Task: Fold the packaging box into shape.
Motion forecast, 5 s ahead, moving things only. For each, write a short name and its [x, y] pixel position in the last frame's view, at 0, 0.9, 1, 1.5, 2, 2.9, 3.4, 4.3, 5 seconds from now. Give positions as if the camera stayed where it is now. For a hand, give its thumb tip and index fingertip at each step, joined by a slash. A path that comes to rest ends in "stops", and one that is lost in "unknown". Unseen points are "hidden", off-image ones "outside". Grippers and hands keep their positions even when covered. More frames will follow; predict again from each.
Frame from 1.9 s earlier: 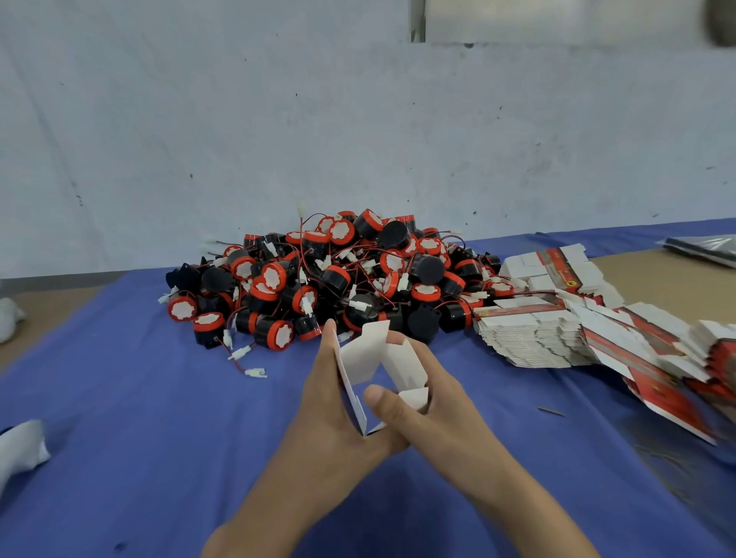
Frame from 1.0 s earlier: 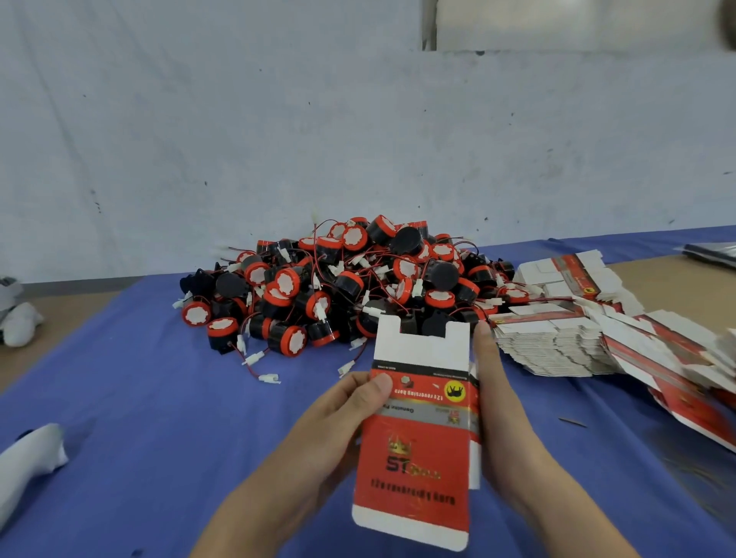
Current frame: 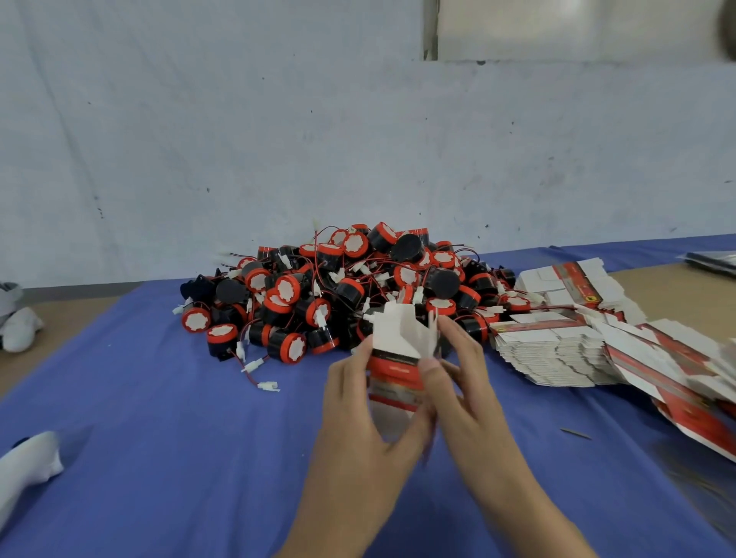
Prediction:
red and white packaging box: [400, 368] [380, 419] [384, 420] [394, 426] [395, 424] [407, 427] [417, 429] [408, 438] [407, 427]
left hand: [438, 403]/[386, 333] [379, 387]/[363, 336] [378, 389]/[360, 336] [393, 384]/[389, 362] [388, 390]/[388, 348] [355, 353]/[398, 359] [396, 377]/[412, 376] [410, 401]/[407, 378] [396, 395]/[398, 366]
right hand: [432, 364]/[435, 312] [404, 385]/[375, 384] [401, 386]/[375, 397] [410, 391]/[385, 400] [416, 398]/[397, 344] [418, 402]/[402, 377] [427, 407]/[407, 377] [414, 407]/[392, 377] [419, 401]/[402, 369]

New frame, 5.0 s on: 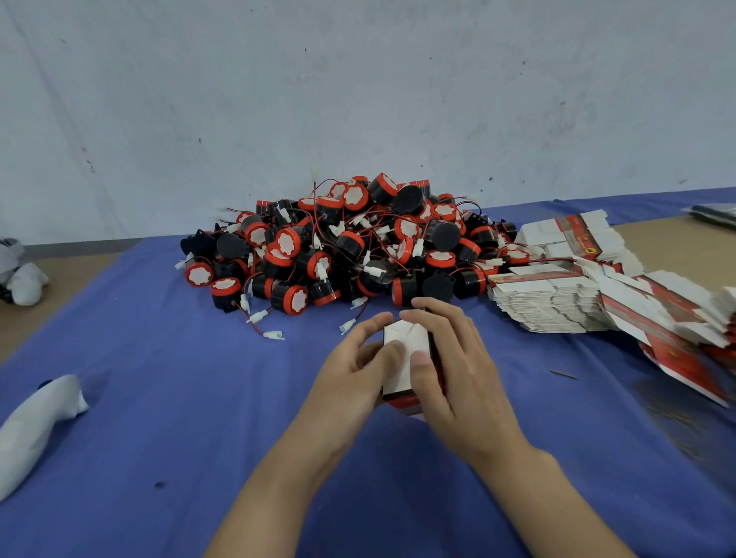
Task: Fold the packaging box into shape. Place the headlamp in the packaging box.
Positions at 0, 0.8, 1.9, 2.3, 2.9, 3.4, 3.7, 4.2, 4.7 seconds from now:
red and white packaging box: [406, 366] [392, 344] [398, 360] [403, 365] stops
red and black headlamp: [289, 297] [289, 297] [289, 297] [295, 296] [233, 283] [354, 286] [418, 308] [432, 343] [436, 321]
left hand: [395, 339]/[397, 313] [384, 326]/[403, 321] [317, 314]/[327, 299] [305, 295]/[280, 291] [223, 283]/[237, 300] [351, 290]/[366, 283] [370, 305]/[372, 267] [401, 315]/[406, 300] [406, 296]/[416, 294]
right hand: [417, 343]/[402, 314] [423, 342]/[409, 291] [415, 333]/[408, 321] [459, 288]/[449, 281] [470, 294]/[472, 273] [416, 284]/[407, 249] [409, 307]/[406, 280] [415, 367]/[426, 284] [427, 334]/[456, 284]

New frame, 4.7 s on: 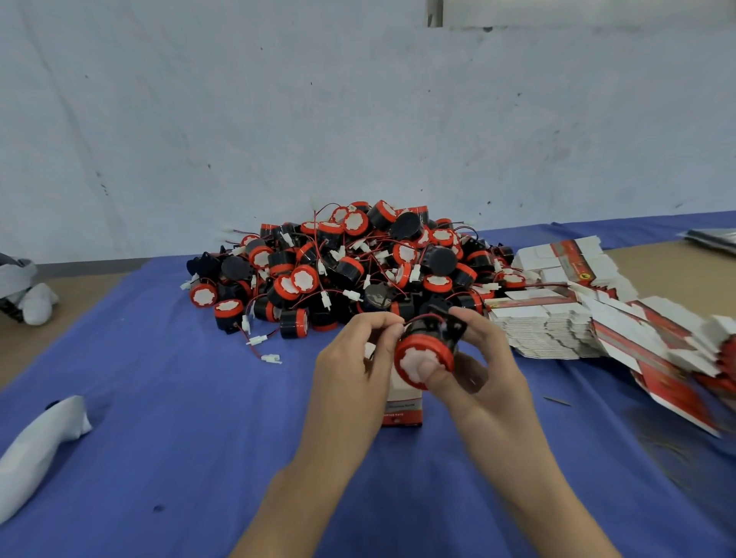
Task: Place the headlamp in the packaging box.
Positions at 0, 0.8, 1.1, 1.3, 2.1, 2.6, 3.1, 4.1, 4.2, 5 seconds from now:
red and white packaging box: [403, 400] [403, 400] [403, 400] [403, 400] [403, 400] [388, 387] [404, 350] [372, 370] [368, 378] [394, 372]
red and black headlamp: [425, 351] [437, 327] [409, 315] [412, 311] [341, 310] [362, 322] [385, 339] [371, 367] [367, 374] [392, 373]
left hand: [398, 326]/[408, 323] [433, 342]/[416, 308] [403, 331]/[397, 319] [402, 329]/[403, 317] [329, 318]/[341, 311] [343, 322]/[333, 300] [367, 334]/[361, 310] [352, 385]/[358, 366] [345, 390]/[358, 364] [378, 380]/[376, 370]
right hand: [417, 364]/[445, 315] [442, 331]/[446, 317] [425, 323]/[443, 306] [421, 316]/[448, 305] [413, 327]/[461, 280] [391, 405]/[436, 330] [395, 381]/[417, 328] [370, 396]/[379, 343] [368, 402]/[372, 350] [402, 367]/[410, 361]

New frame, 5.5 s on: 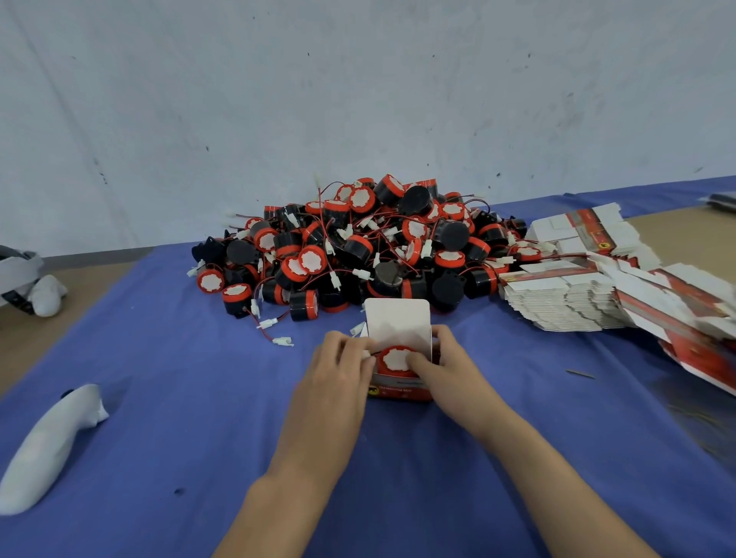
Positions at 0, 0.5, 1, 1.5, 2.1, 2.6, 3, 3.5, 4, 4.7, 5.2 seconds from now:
red and white packaging box: [399, 362] [404, 364] [399, 367] [403, 370] [402, 370] [406, 353] [406, 350] [405, 364] [416, 341] [402, 324] [405, 378]
red and black headlamp: [398, 360] [399, 360] [398, 361] [399, 362] [398, 363] [406, 368] [406, 370] [405, 372] hidden hidden [404, 386]
left hand: [367, 363]/[370, 344] [387, 329]/[393, 326] [356, 385]/[373, 364] [366, 384]/[376, 350] [366, 392]/[383, 359] [395, 370]/[391, 363] [395, 381]/[393, 372] [384, 379]/[385, 371] [408, 351]/[412, 329] [426, 340]/[421, 344] [356, 344]/[368, 342]
right hand: [406, 351]/[409, 334] [404, 351]/[409, 337] [420, 336]/[411, 341] [419, 351]/[413, 343] [417, 351]/[412, 341] [419, 366]/[408, 352] [425, 373]/[408, 350] [420, 364]/[404, 345] [403, 355]/[408, 357] [416, 350]/[406, 356] [442, 328]/[433, 314]

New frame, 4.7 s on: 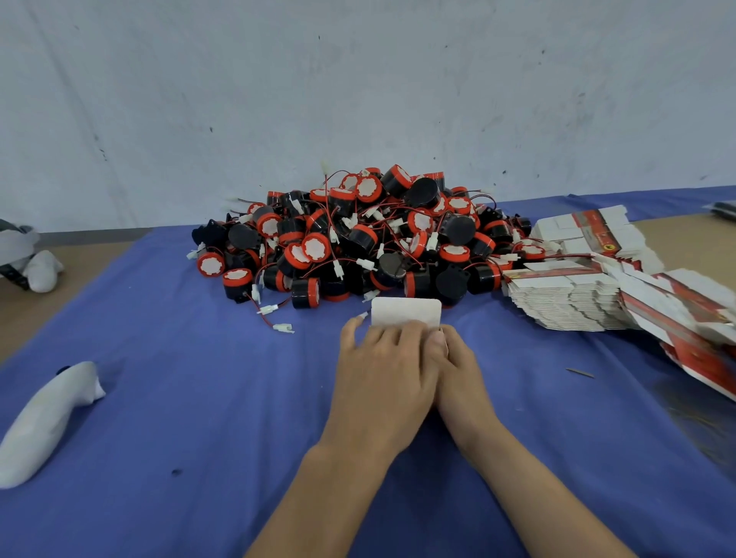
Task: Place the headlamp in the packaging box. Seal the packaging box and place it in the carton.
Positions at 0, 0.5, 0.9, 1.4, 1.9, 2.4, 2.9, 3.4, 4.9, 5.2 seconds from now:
red and white packaging box: [407, 315] [407, 369] [410, 371] [410, 375] [410, 380] stops
left hand: [433, 332]/[425, 336] [359, 333]/[372, 332] [390, 344]/[391, 329] [386, 349]/[394, 335] [382, 354]/[397, 352] [381, 360]/[399, 357] [403, 400]/[402, 370] [400, 386]/[404, 363] [394, 390]/[392, 371] [392, 391]/[395, 380]
right hand: [419, 342]/[410, 347] [446, 321]/[438, 307] [423, 349]/[416, 332] [424, 343]/[412, 339] [439, 354]/[414, 344] [434, 380]/[413, 347] [427, 383]/[406, 370] [425, 384]/[407, 367] [422, 392]/[416, 384] [423, 393]/[417, 386]

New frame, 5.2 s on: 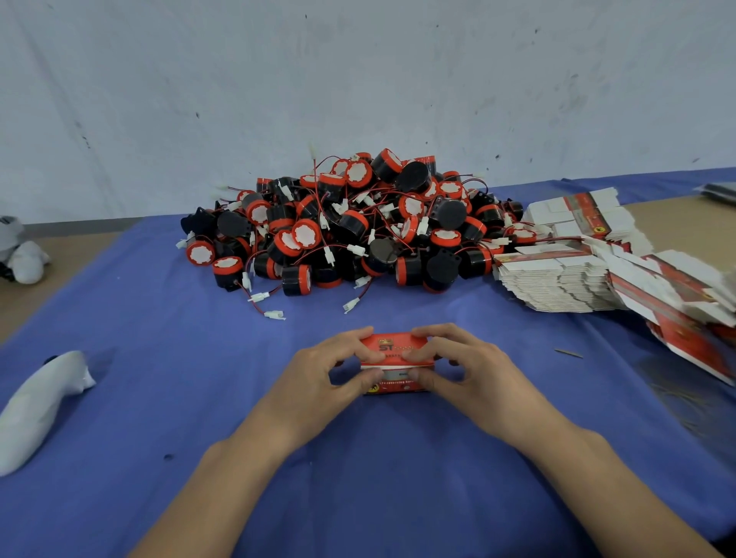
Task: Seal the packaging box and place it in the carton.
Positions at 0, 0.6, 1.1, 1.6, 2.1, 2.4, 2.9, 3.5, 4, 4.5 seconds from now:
red and white packaging box: [396, 362] [395, 362] [402, 342] [395, 325] [408, 332] [413, 330] [429, 319] [463, 336] outside hidden
left hand: [381, 373]/[384, 363] [382, 373]/[382, 366] [379, 322]/[388, 319] [384, 291]/[388, 301] [392, 295]/[399, 308] [383, 291]/[402, 310] [423, 288]/[425, 297] [427, 301]/[453, 315] [733, 296]/outside outside
right hand: [413, 375]/[407, 368] [413, 373]/[404, 371] [424, 313]/[407, 319] [401, 295]/[392, 305] [418, 295]/[406, 314] [435, 296]/[412, 316] [443, 285]/[427, 304] [493, 307]/[456, 316] outside outside/[716, 438]

